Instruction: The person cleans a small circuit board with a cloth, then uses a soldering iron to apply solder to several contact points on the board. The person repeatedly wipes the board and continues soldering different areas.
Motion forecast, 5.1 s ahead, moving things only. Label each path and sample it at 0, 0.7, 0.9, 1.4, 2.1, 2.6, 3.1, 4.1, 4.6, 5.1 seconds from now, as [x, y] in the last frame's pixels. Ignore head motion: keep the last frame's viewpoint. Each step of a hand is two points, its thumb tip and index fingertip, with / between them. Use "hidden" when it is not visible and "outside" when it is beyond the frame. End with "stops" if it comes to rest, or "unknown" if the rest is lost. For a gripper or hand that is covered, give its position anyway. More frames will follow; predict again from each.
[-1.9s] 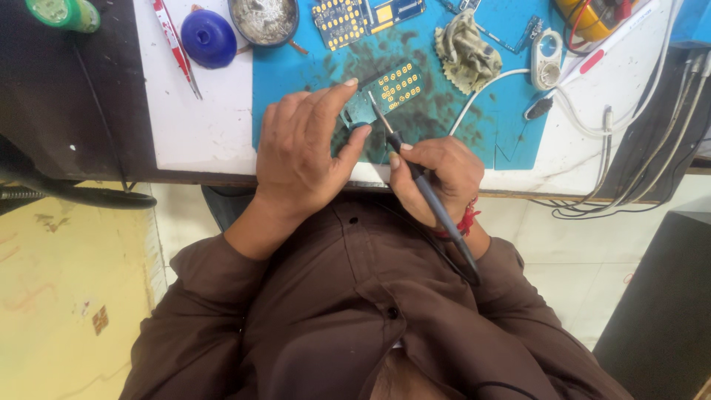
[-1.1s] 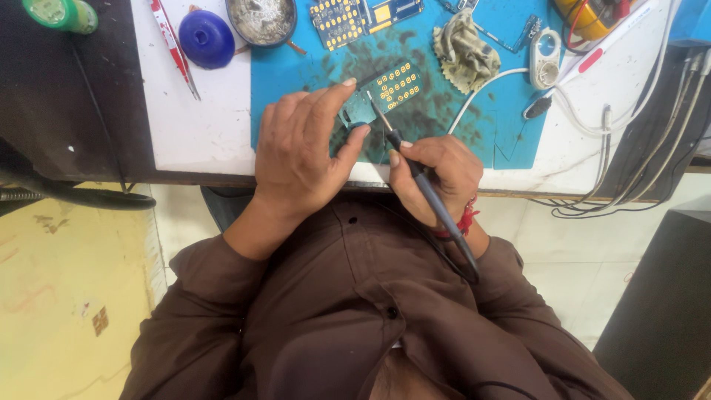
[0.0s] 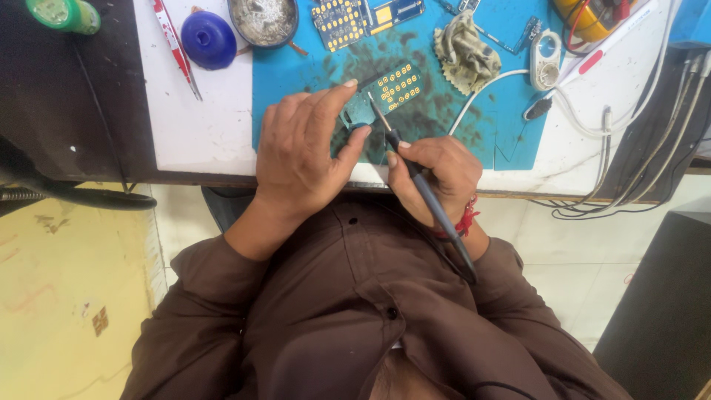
grey soldering iron: [421, 183] [421, 182] [421, 182] [422, 180] [421, 179] [419, 180] [419, 178] [429, 176] [475, 185] [450, 226]
right hand: [393, 155]/[406, 147] [393, 155]/[405, 146] [393, 154]/[405, 145] [394, 153]/[405, 145] [393, 152]/[405, 143] [391, 152]/[403, 143] [391, 151]/[403, 141] [407, 149]/[421, 142] [448, 145]/[454, 143] [435, 188]/[432, 178]

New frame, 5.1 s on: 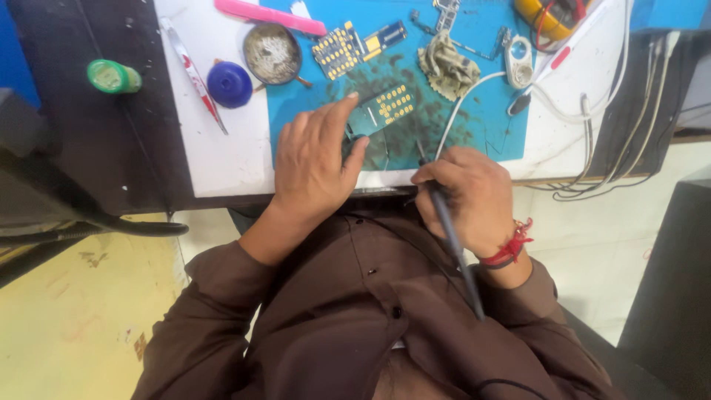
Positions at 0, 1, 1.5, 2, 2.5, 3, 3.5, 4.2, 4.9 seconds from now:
grey soldering iron: [447, 222] [318, 105] [314, 104] [416, 138] [382, 153] [379, 150] [429, 158] [425, 175] [423, 173]
green circuit board with gold pads: [378, 112] [302, 129] [301, 133] [370, 111] [373, 116] [370, 114] [372, 110] stops
left hand: [364, 142]/[353, 96] [291, 129]/[279, 113] [281, 135]/[277, 124] [354, 145]/[336, 101] [354, 138]/[342, 105] [353, 136]/[340, 117] [355, 136]/[339, 119] [357, 137]/[341, 113] [358, 138]/[341, 113]
right hand: [430, 190]/[426, 180] [299, 84]/[288, 70] [304, 80]/[283, 67] [395, 130]/[393, 118] [378, 156]/[362, 135] [376, 152]/[359, 128] [400, 153]/[408, 120] [399, 152]/[408, 143] [398, 151]/[408, 141]

